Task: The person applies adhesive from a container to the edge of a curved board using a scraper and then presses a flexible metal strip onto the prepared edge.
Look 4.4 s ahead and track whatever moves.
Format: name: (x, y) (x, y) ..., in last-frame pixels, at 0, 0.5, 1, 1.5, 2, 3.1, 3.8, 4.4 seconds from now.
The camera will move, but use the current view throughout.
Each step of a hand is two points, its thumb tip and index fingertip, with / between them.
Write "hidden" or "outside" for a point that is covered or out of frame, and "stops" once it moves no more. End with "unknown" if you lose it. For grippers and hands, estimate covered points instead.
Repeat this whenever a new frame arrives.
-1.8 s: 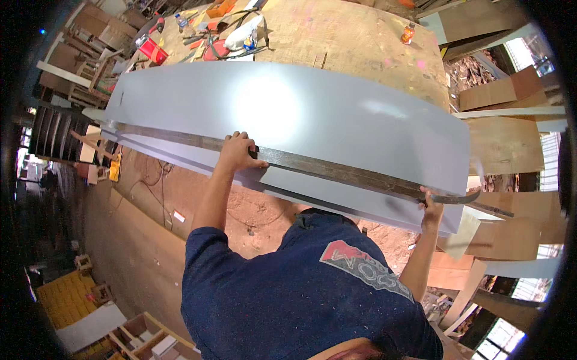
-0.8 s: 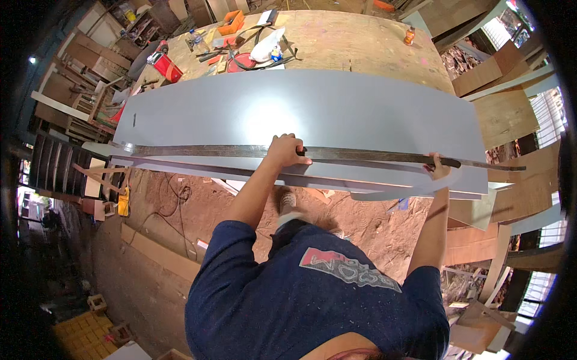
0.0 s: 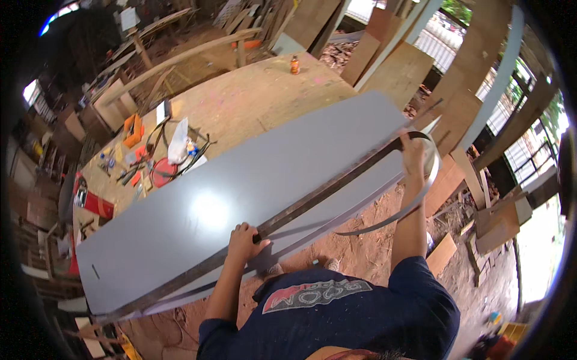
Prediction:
long dark flexible edging strip with grey back: (332, 187) (333, 196) (331, 194) (311, 199) (299, 214) (265, 237) (252, 245) (247, 254)
small dark scraper: (257, 238) (246, 245) (228, 256) (229, 256) (225, 261) (175, 278) (145, 291) (140, 291)
left hand: (268, 243)/(256, 237) (253, 251)/(241, 245) (235, 263)/(222, 257) (233, 263)/(221, 259) (229, 266)/(222, 262) (181, 286)/(172, 279) (151, 298)/(143, 290) (150, 301)/(133, 284)
right hand: (399, 132)/(398, 139) (388, 151)/(390, 157) (379, 154)/(380, 160) (349, 160)/(344, 165) (324, 184)/(320, 188) (350, 173)/(346, 177) (365, 166)/(359, 173) (371, 169)/(365, 169)

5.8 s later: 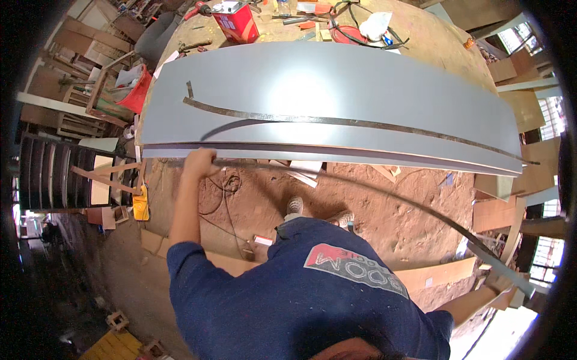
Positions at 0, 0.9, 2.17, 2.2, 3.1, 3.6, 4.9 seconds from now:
long dark flexible edging strip with grey back: (397, 197) (446, 295) (503, 298) (503, 298) hidden hidden hidden
left hand: (217, 169)/(212, 160) (267, 204)/(269, 200) (340, 194)/(343, 191) (348, 194)/(351, 191) (365, 150)/(366, 139) (362, 149)/(364, 140) (431, 159)/(431, 161)
right hand: (512, 264)/(511, 263) (507, 281)/(504, 275) (489, 350)/(485, 345) (489, 353)/(485, 348) unknown

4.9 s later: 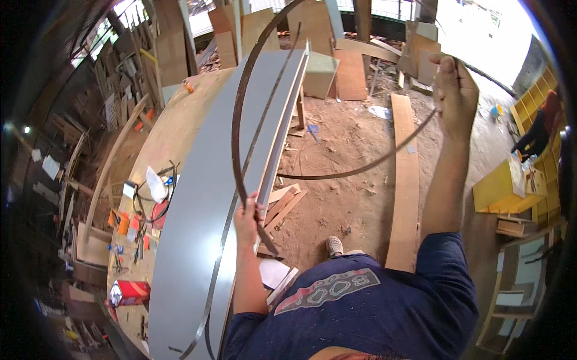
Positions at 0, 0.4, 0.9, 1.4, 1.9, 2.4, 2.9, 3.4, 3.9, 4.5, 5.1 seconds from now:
long dark flexible edging strip with grey back: (288, 8) (349, 43) (152, 201) (199, 125) (170, 103) (177, 100) (201, 92) (212, 87) (231, 100) stops
long dark flexible edging strip with grey back: (234, 202) (234, 202) (234, 202) (234, 202) (234, 202) (234, 202) (234, 202) (234, 202) (234, 202) (234, 202) (267, 157)
small dark scraper: hidden hidden hidden hidden hidden hidden (230, 187) hidden hidden (241, 189) (241, 208)
left hand: (250, 198)/(256, 194) (160, 232)/(166, 226) (134, 308)/(144, 307) (164, 301)/(172, 304) (209, 203)/(216, 201) (260, 172)/(269, 168) (210, 185)/(226, 188) (182, 186)/(193, 192) (197, 190)/(207, 197) (236, 188)/(232, 192) (247, 204)/(239, 208)
right hand: (445, 60)/(430, 59) (379, 40)/(376, 28) (344, 74)/(341, 72) (263, 80)/(264, 79) (197, 82)/(208, 83) (199, 76)/(207, 76) (224, 95)/(229, 98) (243, 96)/(249, 102) (246, 103)/(251, 99) (246, 107)/(248, 106) (274, 127)/(270, 123)

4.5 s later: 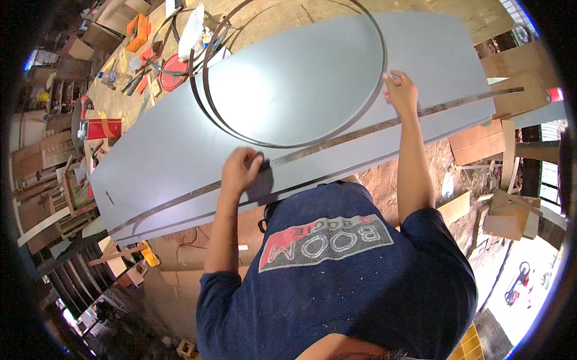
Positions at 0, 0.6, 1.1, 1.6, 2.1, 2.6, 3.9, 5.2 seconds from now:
long dark flexible edging strip with grey back: (307, 151) (344, 147) (386, 152) (366, 161) (365, 195) (391, 204) (453, 148) (443, 138)
small dark scraper: (263, 165) (244, 178) hidden hidden hidden hidden hidden hidden
left hand: (260, 158)/(253, 154) (253, 180)/(243, 176) (239, 185)/(219, 189) (198, 192)/(189, 199) (190, 190)/(179, 192) (326, 170)/(327, 142) (351, 168)/(335, 167) (337, 176)/(330, 176)
right hand: (385, 77)/(390, 74) (374, 143)/(377, 133) (438, 119)/(451, 118) (452, 130)/(457, 132) (485, 173)/(480, 172) (490, 186)/(493, 179) (499, 119)/(496, 125) (484, 110)/(479, 110)

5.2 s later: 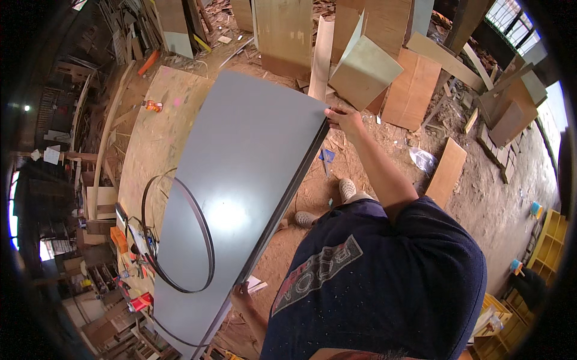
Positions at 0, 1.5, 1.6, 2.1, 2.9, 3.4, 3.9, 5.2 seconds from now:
long dark flexible edging strip with grey back: (275, 220) (274, 222) (274, 222) (271, 227) (268, 230) (264, 239) (263, 245) (267, 238)
right hand: (326, 110)/(329, 111) (327, 107)/(330, 106) (326, 106)/(330, 105) (318, 130)/(327, 125) (304, 151)/(309, 152) (289, 181)/(290, 180) (292, 181)/(294, 180) (312, 140)/(316, 139)

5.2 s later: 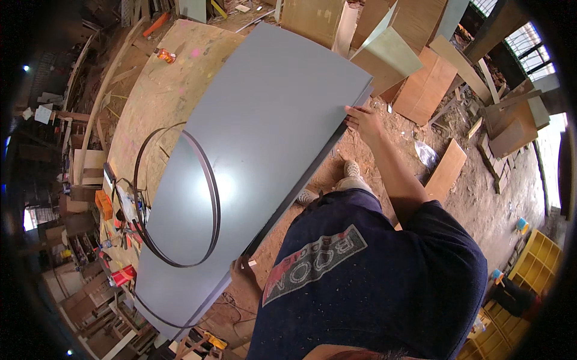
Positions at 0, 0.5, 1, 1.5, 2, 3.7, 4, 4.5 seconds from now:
long dark flexible edging strip with grey back: (284, 206) (281, 212) (280, 222) (272, 235) (266, 237) (243, 259) (240, 263) (240, 263)
left hand: (244, 259)/(243, 258) (243, 260)/(243, 260) (248, 266)/(247, 264) (250, 269)/(248, 269) (247, 265)/(245, 265) (238, 269)/(236, 269) (237, 270)/(232, 273) (237, 271)/(232, 274)
right hand: (348, 107)/(348, 108) (348, 107)/(349, 109) (347, 125)/(345, 125) (314, 183)/(314, 183) (311, 179)/(310, 178) (272, 213)/(277, 208) (252, 241)/(258, 235) (250, 241)/(256, 236)

